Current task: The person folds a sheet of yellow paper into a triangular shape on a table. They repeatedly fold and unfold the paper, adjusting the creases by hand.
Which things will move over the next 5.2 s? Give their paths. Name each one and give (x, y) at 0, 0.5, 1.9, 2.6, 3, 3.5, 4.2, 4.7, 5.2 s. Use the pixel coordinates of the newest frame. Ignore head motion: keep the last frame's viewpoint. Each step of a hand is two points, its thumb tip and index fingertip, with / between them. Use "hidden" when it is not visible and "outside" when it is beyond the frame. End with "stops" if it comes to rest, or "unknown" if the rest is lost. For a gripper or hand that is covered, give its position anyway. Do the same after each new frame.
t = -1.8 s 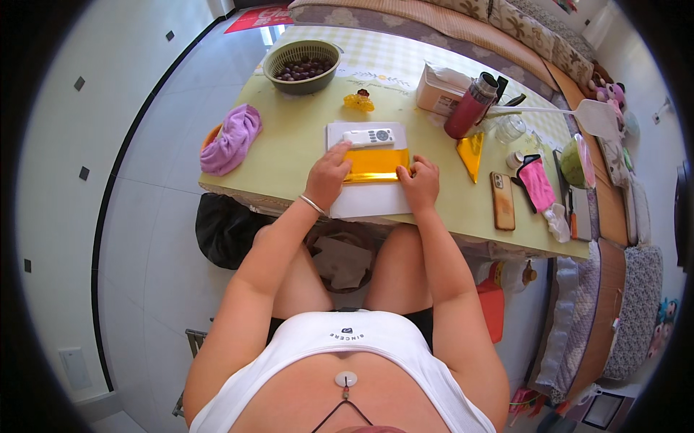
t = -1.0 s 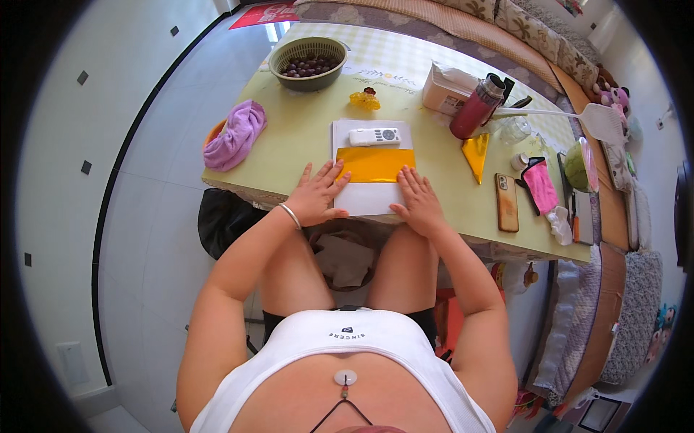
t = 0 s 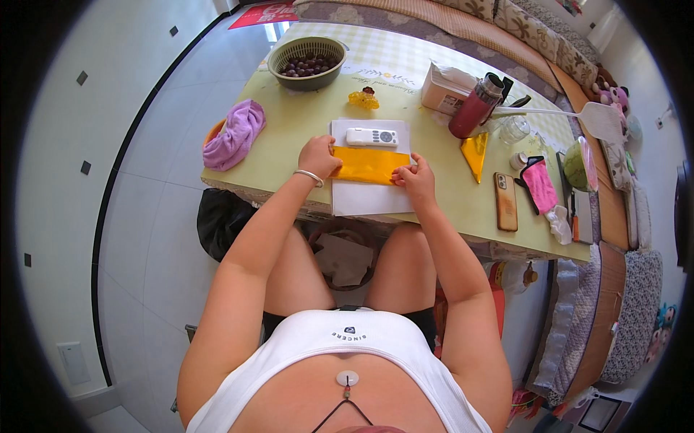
gold foil paper sheet: (370, 166) (370, 164) (372, 185) (370, 186) (373, 188) (374, 188) (375, 188) (388, 143) (375, 180)
left hand: (338, 162)/(333, 144) (330, 148)/(330, 145) (335, 181)/(328, 181) (336, 181)/(328, 182) (341, 181)/(351, 170) (345, 191)/(370, 184) (359, 198)/(355, 185) (362, 147)/(362, 150) (332, 176)/(348, 177)
right hand: (399, 168)/(411, 154) (402, 166)/(408, 155) (405, 185)/(410, 193) (406, 186)/(414, 193) (405, 189)/(414, 193) (367, 216)/(377, 182) (397, 194)/(398, 193) (410, 166)/(437, 134) (408, 208)/(407, 204)

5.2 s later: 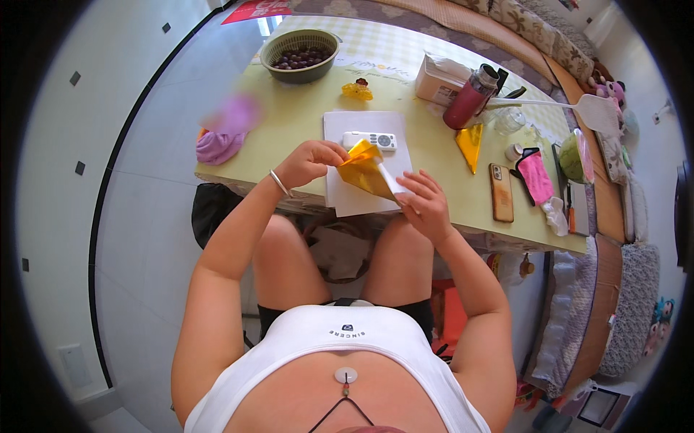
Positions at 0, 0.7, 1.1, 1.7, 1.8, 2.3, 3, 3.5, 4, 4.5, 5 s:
gold foil paper sheet: (369, 171) (381, 180) (367, 183) (365, 180) (364, 180) (367, 176) (369, 175) (369, 174) (366, 173) (358, 166) (360, 163)
left hand: (325, 168)/(341, 168) (369, 215)/(369, 190) (347, 200)/(346, 198) (338, 182)/(332, 172) (349, 187)/(345, 168) (373, 220)/(366, 179) (371, 222)/(375, 183) (367, 225)/(373, 183) (341, 197)/(340, 169) (366, 195)/(360, 193) (362, 182)/(356, 184)
right hand: (403, 199)/(401, 195) (378, 214)/(380, 211) (375, 206)/(378, 201) (390, 172)/(398, 174) (388, 171)/(396, 173) (395, 169)/(402, 172) (399, 174)/(407, 165) (364, 213)/(378, 174) (391, 209)/(391, 197) (390, 191)/(392, 182) (370, 212)/(370, 181)

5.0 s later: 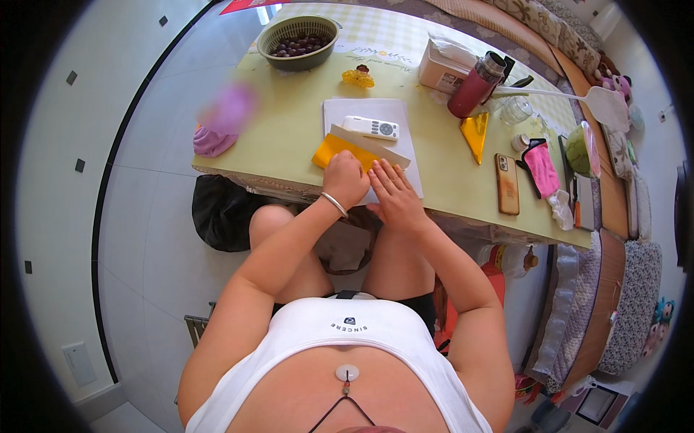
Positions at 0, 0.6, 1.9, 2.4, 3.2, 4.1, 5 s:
gold foil paper sheet: (361, 153) (362, 153) (364, 163) (361, 164) (365, 171) (371, 185) (365, 166)
left hand: (364, 172)/(357, 174) (360, 170)/(353, 173) (342, 174)/(342, 161) (337, 173)/(333, 161) (352, 168)/(347, 152) (335, 199)/(339, 179) (324, 179)/(324, 175)
right hand: (372, 203)/(372, 171) (363, 214)/(368, 171) (366, 184)/(374, 182) (365, 184)/(359, 167) (383, 164)/(375, 137) (400, 190)/(395, 165) (406, 171)/(409, 169)

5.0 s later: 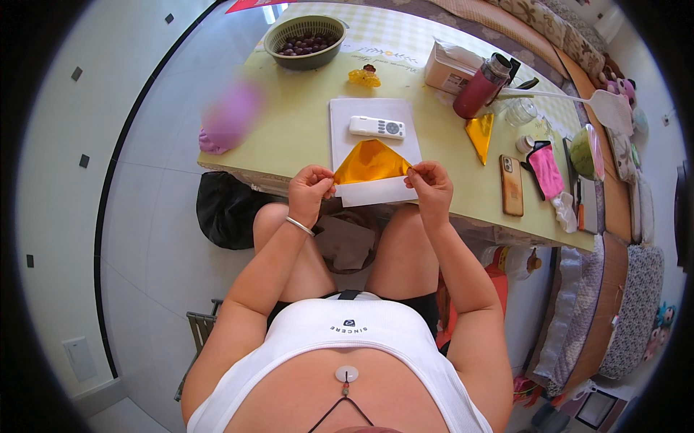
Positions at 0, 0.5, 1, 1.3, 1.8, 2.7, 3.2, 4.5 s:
gold foil paper sheet: (371, 165) (367, 164) (366, 168) (370, 174) (413, 152) (478, 133) stops
left hand: (330, 178)/(330, 174) (326, 175)/(327, 172) (326, 177)/(325, 168) (328, 181)/(329, 172) (372, 175)/(371, 173) (340, 190)/(343, 186) (353, 201)/(357, 192) (348, 188)/(354, 179)
right hand: (411, 171)/(415, 169) (408, 175)/(408, 169) (406, 174)/(405, 172) (407, 180)/(407, 182) (449, 163)/(443, 157) (490, 140)/(488, 139) (424, 174)/(422, 164) (385, 134)/(377, 121)

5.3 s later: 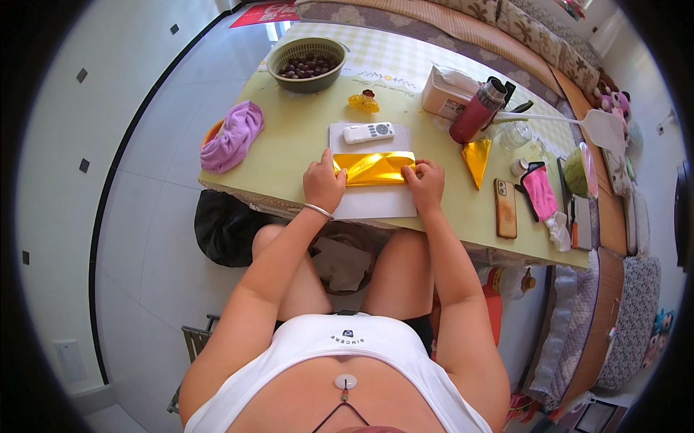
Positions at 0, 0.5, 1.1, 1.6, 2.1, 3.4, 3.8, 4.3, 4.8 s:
gold foil paper sheet with white back: (373, 169) (376, 167) (372, 166) (373, 168) (372, 168) (375, 180) (378, 178) (373, 181) (385, 181)
left hand: (342, 171)/(327, 149) (350, 169)/(341, 145) (373, 212)/(366, 172) (364, 214)/(361, 173) (339, 165)/(333, 151) (341, 179)/(332, 182) (352, 180)/(366, 169) (328, 199)/(349, 181) (368, 192)/(365, 185)
right hand: (405, 169)/(413, 175) (403, 168)/(414, 176) (405, 169)/(415, 169) (383, 208)/(393, 177) (408, 164)/(413, 153) (411, 177)/(413, 182) (409, 180)/(417, 176) (390, 202)/(398, 173) (408, 184)/(408, 178)

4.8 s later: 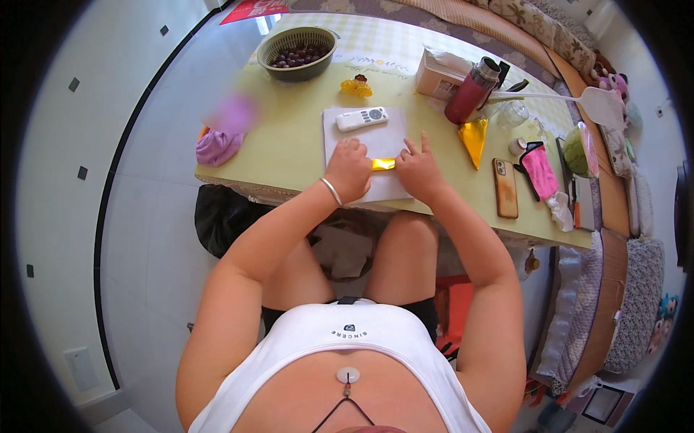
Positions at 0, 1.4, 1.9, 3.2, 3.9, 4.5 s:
gold foil paper sheet with white back: (381, 165) (359, 175) (366, 180) (369, 169) stops
left hand: (364, 176)/(361, 170) (368, 233)/(374, 203) (339, 208)/(340, 197) (376, 205)/(369, 172) (372, 205)/(371, 169) (372, 207)/(372, 167)
right hand: (404, 167)/(404, 160) (395, 203)/(398, 202) (387, 208)/(389, 204) (393, 163)/(400, 165) stops

